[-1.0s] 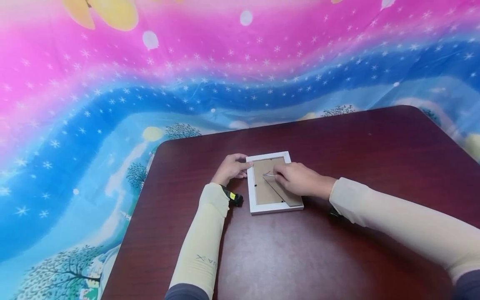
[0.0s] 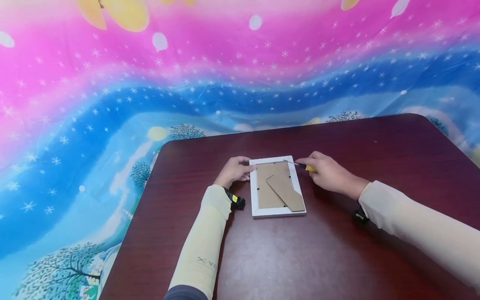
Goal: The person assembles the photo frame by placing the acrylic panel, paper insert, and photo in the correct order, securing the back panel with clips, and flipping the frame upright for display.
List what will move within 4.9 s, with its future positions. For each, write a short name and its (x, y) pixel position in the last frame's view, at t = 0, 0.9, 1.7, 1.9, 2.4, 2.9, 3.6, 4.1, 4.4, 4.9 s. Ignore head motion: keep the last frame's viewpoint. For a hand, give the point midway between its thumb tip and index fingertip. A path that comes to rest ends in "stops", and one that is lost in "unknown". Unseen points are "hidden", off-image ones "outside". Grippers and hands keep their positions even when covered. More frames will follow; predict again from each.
yellow-handled screwdriver: (306, 167) (324, 153) (326, 148) (325, 148) (327, 149) (327, 149) (328, 150) (330, 153) stops
right hand: (307, 166) (329, 155) (330, 149) (330, 149) (331, 149) (331, 150) (333, 150) (336, 148) (335, 148) (319, 157)

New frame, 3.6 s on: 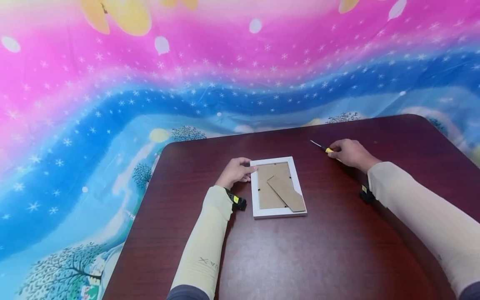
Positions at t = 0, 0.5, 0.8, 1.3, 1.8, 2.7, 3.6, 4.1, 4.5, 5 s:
white photo frame: (277, 187) (277, 187) (277, 186) (277, 187) (277, 186) (276, 186) (276, 185) (274, 184) (274, 176) (273, 172)
left hand: (257, 165) (257, 164) (256, 165) (255, 168) (255, 169) (256, 173) (254, 175) (253, 166) (250, 158) (247, 153)
right hand: (333, 151) (336, 149) (335, 148) (319, 158) (308, 165) (296, 174) (297, 176) (296, 175) (296, 169) (297, 170)

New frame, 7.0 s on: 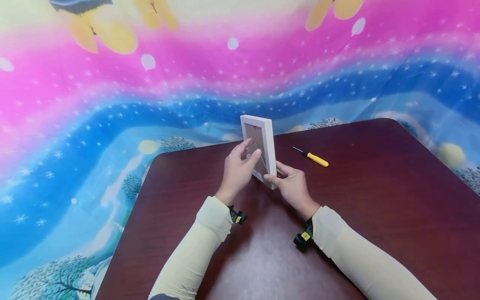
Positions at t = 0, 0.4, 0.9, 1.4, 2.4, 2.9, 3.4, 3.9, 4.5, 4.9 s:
white photo frame: (258, 151) (258, 147) (255, 146) (253, 147) (250, 149) (249, 153) (250, 155) (255, 159) (258, 163) (258, 166)
left hand: (258, 143) (263, 137) (264, 138) (258, 139) (247, 140) (244, 144) (240, 145) (237, 147) (240, 151) (240, 152)
right hand: (269, 167) (267, 165) (265, 165) (261, 168) (254, 169) (258, 170) (267, 165) (280, 154) (285, 151) (283, 156)

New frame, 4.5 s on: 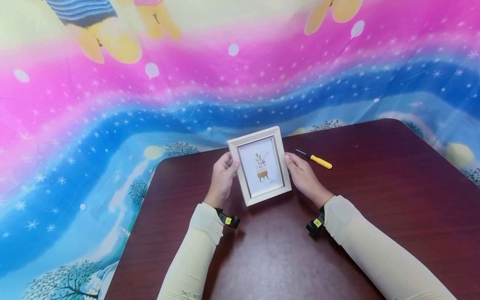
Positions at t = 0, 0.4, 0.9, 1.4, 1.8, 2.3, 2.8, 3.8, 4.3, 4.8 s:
left hand: (242, 154) (242, 155) (242, 154) (243, 155) (243, 159) (246, 166) (244, 166) (238, 161) (235, 156) (235, 155)
right hand: (287, 153) (285, 158) (282, 166) (284, 167) (288, 163) (290, 161) (287, 163) (281, 166) stops

